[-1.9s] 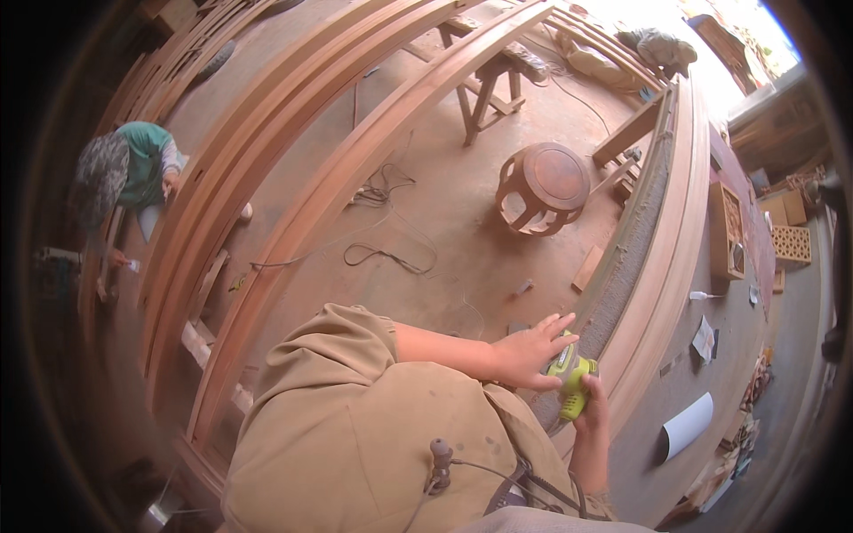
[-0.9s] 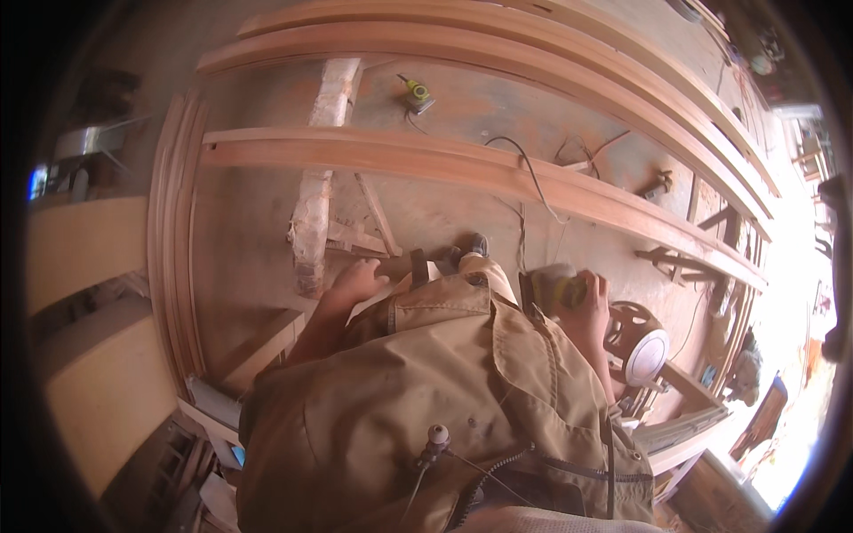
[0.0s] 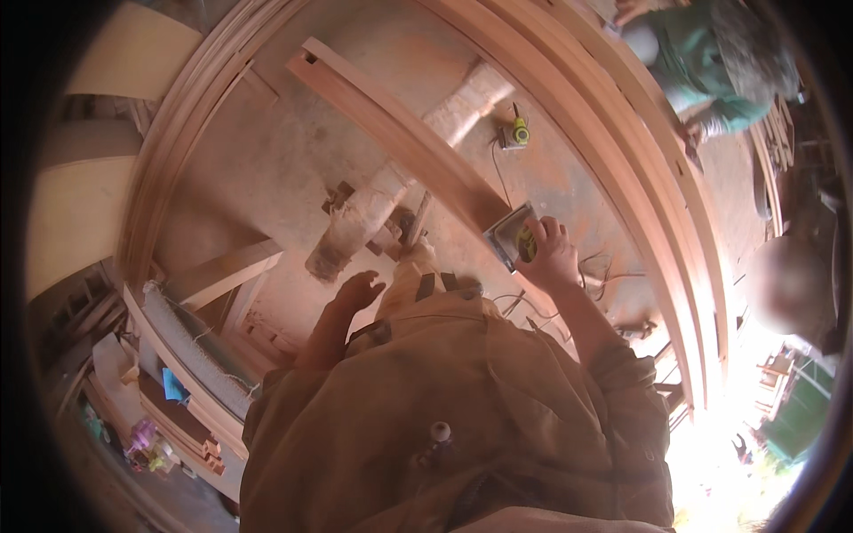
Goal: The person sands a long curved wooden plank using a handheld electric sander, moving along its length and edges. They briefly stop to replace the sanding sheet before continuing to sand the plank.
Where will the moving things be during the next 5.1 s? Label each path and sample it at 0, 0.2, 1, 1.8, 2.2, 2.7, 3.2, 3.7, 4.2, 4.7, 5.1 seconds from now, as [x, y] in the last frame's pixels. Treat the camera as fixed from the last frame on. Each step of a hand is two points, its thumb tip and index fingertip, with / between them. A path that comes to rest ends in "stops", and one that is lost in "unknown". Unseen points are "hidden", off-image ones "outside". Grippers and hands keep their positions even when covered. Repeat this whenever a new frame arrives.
green and grey electric palm sander: [516, 240] [474, 188] [312, 45] [315, 52] [319, 58] [363, 84] [357, 87] [441, 138] [464, 131] [399, 89] [377, 71]
left hand: [384, 286]/[376, 274] [363, 231]/[352, 216] [423, 175]/[395, 153] [428, 172]/[403, 156] [425, 171]/[400, 157] [427, 170]/[411, 159] [418, 170]/[406, 153] [397, 155]/[390, 141] [363, 118]/[355, 123] [355, 118]/[351, 125] [361, 123]/[353, 130]
right hand: [522, 259]/[526, 223] [479, 209]/[482, 173] [306, 40]/[309, 20] [318, 47]/[313, 26] [323, 54]/[319, 33] [375, 89]/[368, 60] [363, 89]/[362, 60] [455, 152]/[458, 115] [476, 125]/[482, 99] [414, 83]/[415, 56] [385, 69]/[387, 41]

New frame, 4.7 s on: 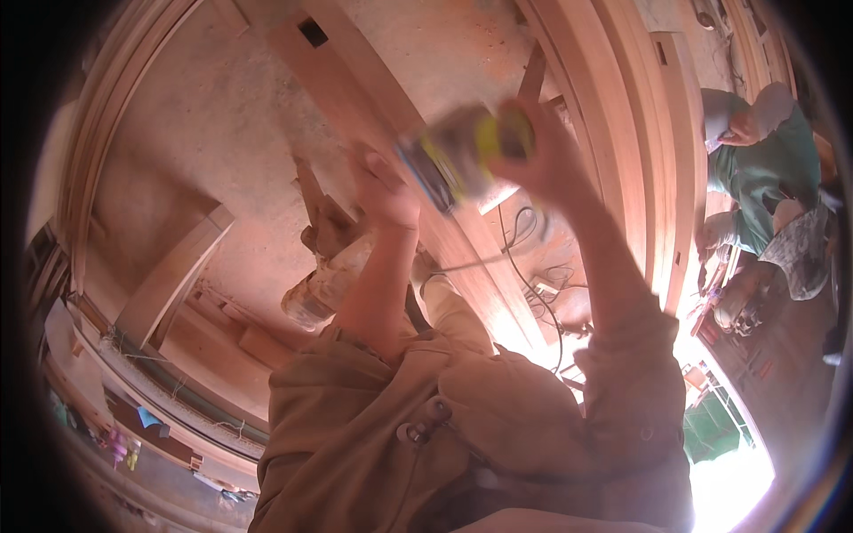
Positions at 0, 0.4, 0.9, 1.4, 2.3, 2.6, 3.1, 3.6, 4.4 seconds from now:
green and grey electric palm sander: [462, 155] [442, 122] [414, 64] [404, 49] [395, 73] [518, 271] [462, 155] [512, 271] [546, 312]
left hand: [371, 151]/[358, 145] [377, 157]/[357, 148] [381, 158]/[362, 152] [380, 159]/[360, 152] [375, 151]/[357, 143] [373, 155]/[359, 144] [361, 145]/[355, 138] [362, 143]/[358, 148] [330, 130]/[309, 133]
right hand: [488, 157]/[504, 106] [457, 126]/[476, 70] [439, 47]/[446, 6] [432, 31]/outside [414, 61]/[428, 14] [530, 295]/[544, 259] [482, 159]/[502, 108] [520, 286]/[541, 252] [544, 326]/[566, 301]

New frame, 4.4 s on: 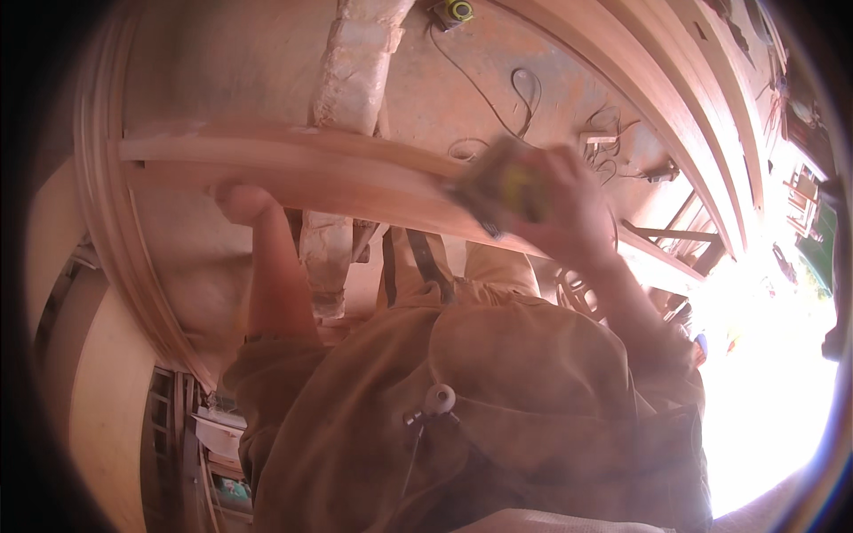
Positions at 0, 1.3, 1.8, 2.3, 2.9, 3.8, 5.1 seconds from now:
green and grey electric palm sander: [498, 188] [552, 210] [517, 198] [578, 240] [459, 208] [281, 156] [220, 163]
left hand: [235, 172]/[228, 185] [202, 186]/[191, 195] [210, 170]/[194, 179] [223, 158]/[200, 164] [480, 220]/[454, 195] [322, 141]/[266, 125] [236, 149]/[210, 134]
right hand: [511, 207]/[519, 158] [553, 245]/[562, 208] [498, 241]/[496, 208] [580, 268]/[590, 241] [462, 242]/[448, 197] [279, 168]/[243, 129] [194, 176]/[160, 145]

